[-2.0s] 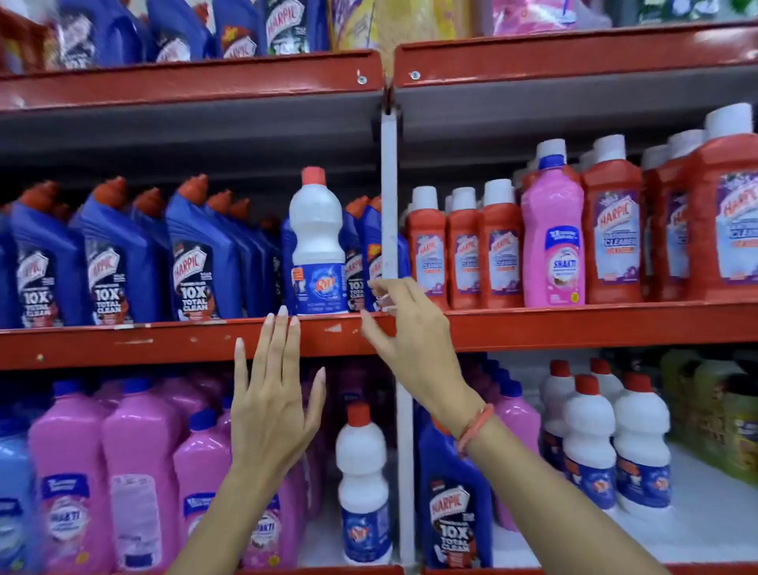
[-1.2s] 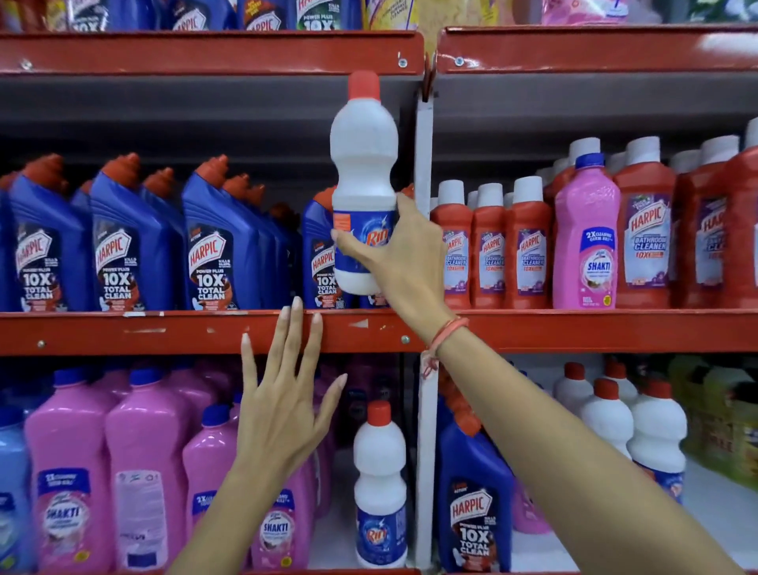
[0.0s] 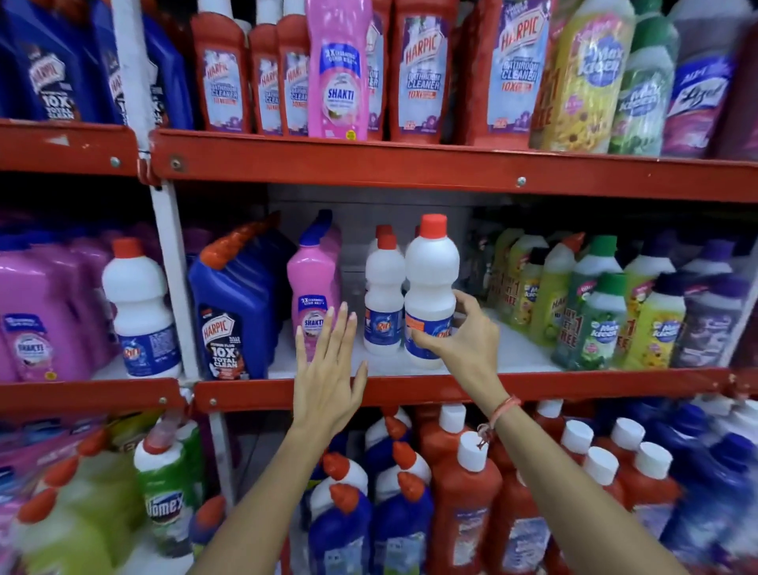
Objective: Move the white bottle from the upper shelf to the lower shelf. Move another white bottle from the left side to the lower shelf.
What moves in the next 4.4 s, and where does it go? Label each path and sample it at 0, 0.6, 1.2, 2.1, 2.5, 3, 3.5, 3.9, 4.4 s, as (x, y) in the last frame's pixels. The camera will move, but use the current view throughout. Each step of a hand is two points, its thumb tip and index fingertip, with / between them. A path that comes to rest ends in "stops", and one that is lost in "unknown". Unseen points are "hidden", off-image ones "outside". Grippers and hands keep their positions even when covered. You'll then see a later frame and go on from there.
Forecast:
white bottle with red cap: (430, 288) (446, 307) stops
white bottle with red cap: (141, 308) (141, 308) (141, 308) (136, 297) (131, 300) (155, 285) (350, 288) (392, 300) (387, 307)
left hand: (364, 360)/(349, 315) (370, 371)/(351, 331) (294, 389)/(285, 347) (104, 416)/(108, 376) (100, 421)/(103, 380) (126, 415)/(125, 373) (321, 382)/(307, 342) (344, 376)/(325, 342) (344, 374)/(324, 340)
right hand: (411, 332)/(443, 293) (425, 343)/(456, 313) (370, 329)/(390, 317) (102, 333)/(157, 306) (102, 327)/(151, 305) (118, 311)/(171, 276) (323, 314)/(363, 281) (373, 325)/(401, 296) (368, 329)/(394, 304)

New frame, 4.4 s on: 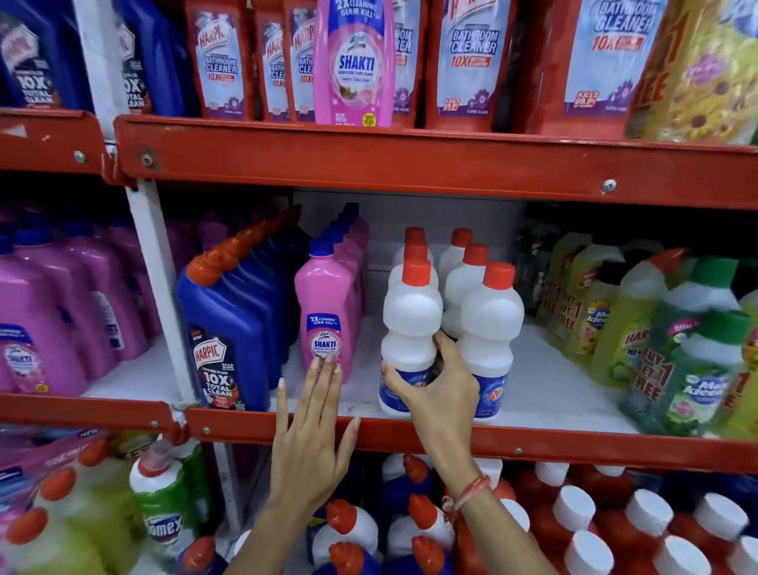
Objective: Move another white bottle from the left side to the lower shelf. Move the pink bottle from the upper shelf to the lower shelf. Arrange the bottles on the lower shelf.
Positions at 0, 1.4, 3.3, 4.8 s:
pink bottle with blue cap: (354, 56) (353, 7) (321, 333) (324, 335)
left hand: (354, 413)/(335, 367) (246, 234)/(211, 161) (263, 270)/(231, 205) (440, 380)/(452, 368)
right hand: (385, 364)/(419, 332) (300, 63)/(393, 33) (290, 378)/(347, 346) (543, 388)/(508, 381)

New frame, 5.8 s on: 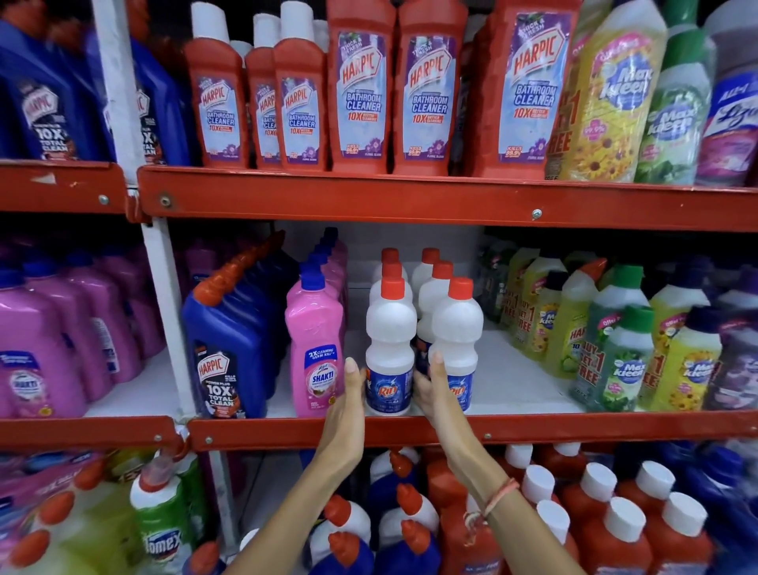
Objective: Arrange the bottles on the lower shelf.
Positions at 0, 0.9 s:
left hand: (354, 356)/(371, 354) (257, 375)/(292, 364)
right hand: (429, 352)/(394, 366) (331, 346)/(330, 357)

